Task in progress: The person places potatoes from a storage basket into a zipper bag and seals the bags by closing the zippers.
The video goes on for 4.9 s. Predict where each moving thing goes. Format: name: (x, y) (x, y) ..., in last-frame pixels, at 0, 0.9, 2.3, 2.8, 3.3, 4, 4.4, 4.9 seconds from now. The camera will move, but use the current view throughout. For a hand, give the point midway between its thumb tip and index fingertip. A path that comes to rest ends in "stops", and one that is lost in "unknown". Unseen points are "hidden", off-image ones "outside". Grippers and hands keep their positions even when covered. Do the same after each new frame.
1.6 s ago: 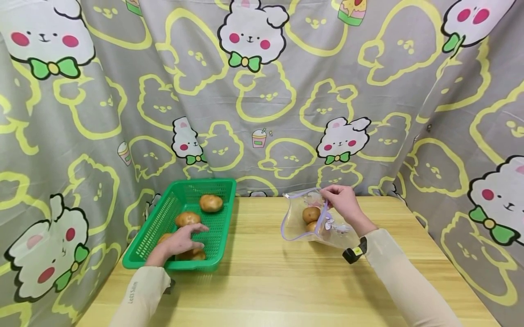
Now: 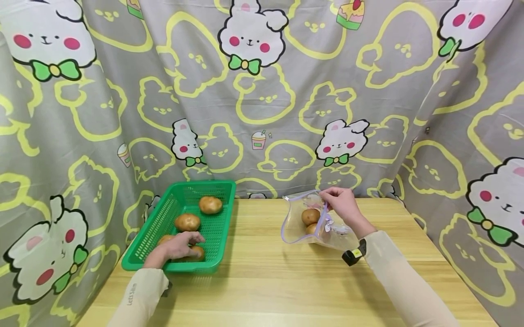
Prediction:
brown potato: (192, 254) (192, 253) (193, 248) (194, 248) (195, 243) (200, 222) (212, 213) (240, 215)
left hand: (202, 252) (199, 250) (196, 247) (199, 246) (198, 240) (203, 222) (215, 214) (242, 215)

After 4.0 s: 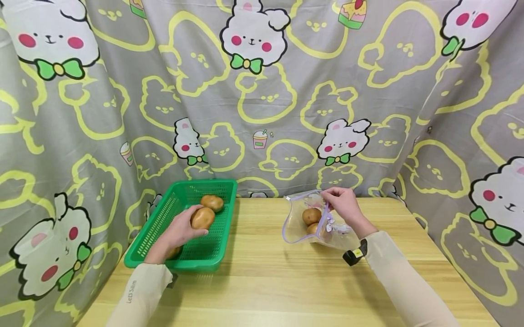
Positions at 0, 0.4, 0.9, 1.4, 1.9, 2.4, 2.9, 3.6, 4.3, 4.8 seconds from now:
brown potato: (201, 220) (214, 212) (241, 214) (268, 211) (287, 209) (294, 210) (305, 216) stops
left hand: (205, 220) (216, 212) (244, 213) (270, 211) (287, 209) (294, 209) (295, 209) (268, 208) (206, 218) (185, 230)

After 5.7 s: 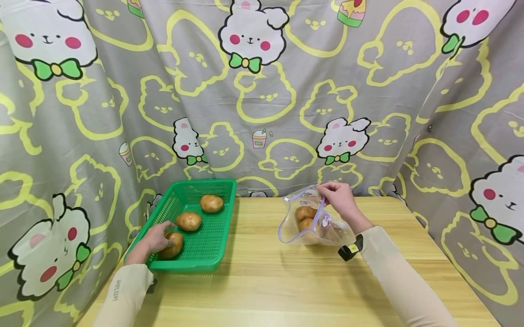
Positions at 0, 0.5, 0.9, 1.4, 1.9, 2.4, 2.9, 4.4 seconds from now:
brown potato: (170, 245) (177, 242) (179, 241) (180, 235) (187, 223) (207, 213) (232, 213) (294, 214)
left hand: (172, 238) (179, 235) (181, 235) (181, 230) (188, 219) (209, 209) (234, 208) (297, 211)

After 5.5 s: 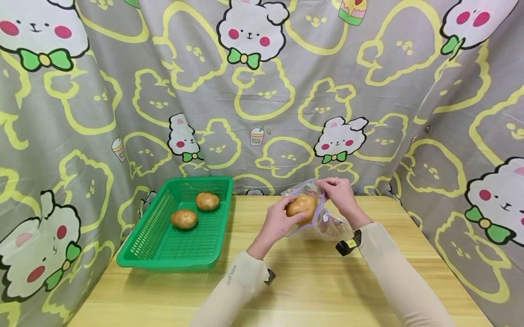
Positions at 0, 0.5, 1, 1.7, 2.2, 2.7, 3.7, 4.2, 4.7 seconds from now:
left hand: (304, 207) (304, 202) (304, 198) (301, 201) (273, 189) (236, 183) (201, 201) (192, 210) (190, 213)

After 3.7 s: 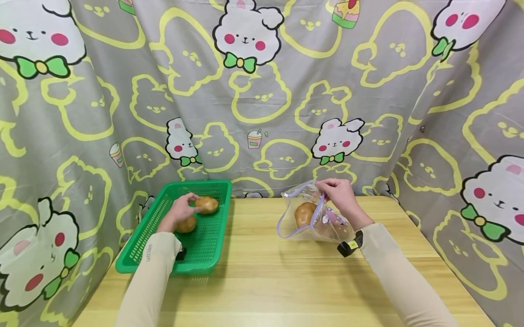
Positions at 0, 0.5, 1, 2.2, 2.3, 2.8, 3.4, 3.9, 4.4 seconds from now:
brown potato: (184, 223) (184, 223) (184, 224) (191, 223) (192, 223) (196, 224) (196, 218) (195, 205) (213, 192)
left hand: (200, 205) (191, 214) (189, 217) (192, 221) (192, 222) (196, 225) (196, 221) (195, 205) (216, 193)

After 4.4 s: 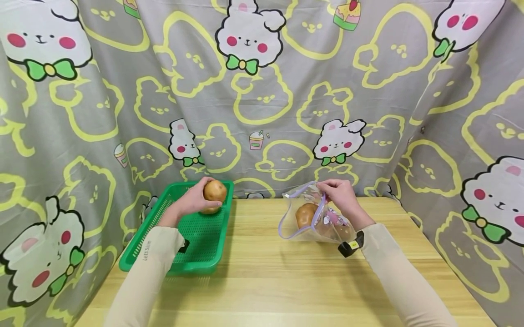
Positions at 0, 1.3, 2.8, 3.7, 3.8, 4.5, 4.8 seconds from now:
brown potato: (215, 192) (288, 201) (308, 213) stops
left hand: (218, 193) (292, 202) (307, 215) (270, 198) (260, 194) (220, 193) (214, 196)

